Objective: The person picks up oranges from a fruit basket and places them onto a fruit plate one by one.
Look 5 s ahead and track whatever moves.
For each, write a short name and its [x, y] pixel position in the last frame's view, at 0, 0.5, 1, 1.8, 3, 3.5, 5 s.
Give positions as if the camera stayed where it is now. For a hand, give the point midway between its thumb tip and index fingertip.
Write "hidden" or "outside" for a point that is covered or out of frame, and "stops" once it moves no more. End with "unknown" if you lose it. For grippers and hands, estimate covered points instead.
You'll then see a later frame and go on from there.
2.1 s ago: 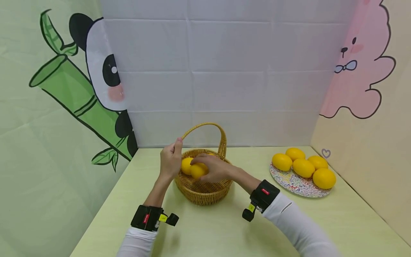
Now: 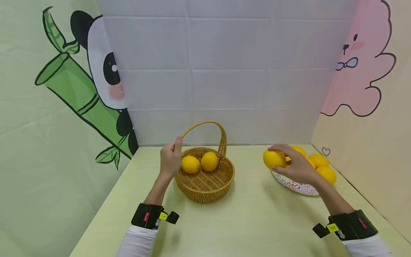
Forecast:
yellow-orange fruit: [275, 159] [291, 162] [290, 166] [285, 168] [282, 170] [282, 170] [285, 166]
right hand: [264, 159] [279, 161] [279, 164] [273, 170] [270, 172] [271, 172] [259, 161]

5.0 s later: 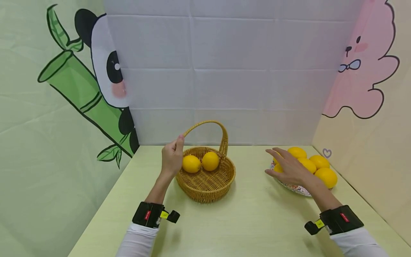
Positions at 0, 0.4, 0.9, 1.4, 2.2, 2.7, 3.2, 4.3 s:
left hand: [175, 146] [174, 146] [174, 146] [175, 145] [178, 143] [180, 141] [181, 141] [174, 146]
right hand: [260, 161] [249, 159] [229, 158] [211, 160] [199, 155] [197, 155] [196, 157] [197, 166]

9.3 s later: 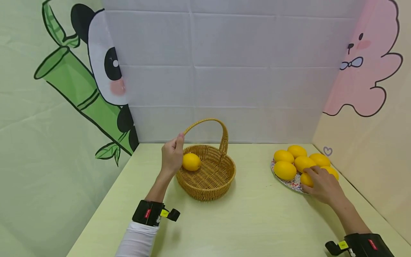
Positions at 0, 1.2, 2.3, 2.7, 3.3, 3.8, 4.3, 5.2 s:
right hand: [296, 178] [283, 164] [226, 157] [209, 156] [193, 152] [185, 152] [178, 164] [179, 164]

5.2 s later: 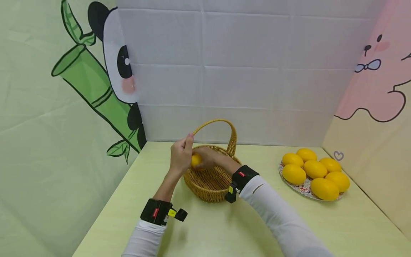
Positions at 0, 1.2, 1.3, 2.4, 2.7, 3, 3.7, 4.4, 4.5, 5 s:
yellow-orange fruit: [198, 161] [223, 157] [228, 158] [273, 169] [286, 169] [295, 173] [302, 180] [300, 182] stops
right hand: [187, 162] [211, 157] [215, 157] [260, 167] [273, 166] [284, 170] [289, 180] [288, 183] stops

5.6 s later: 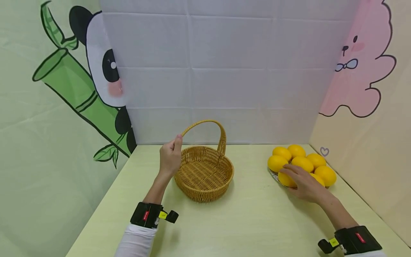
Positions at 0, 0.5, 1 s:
right hand: [278, 179] [270, 175] [251, 174]

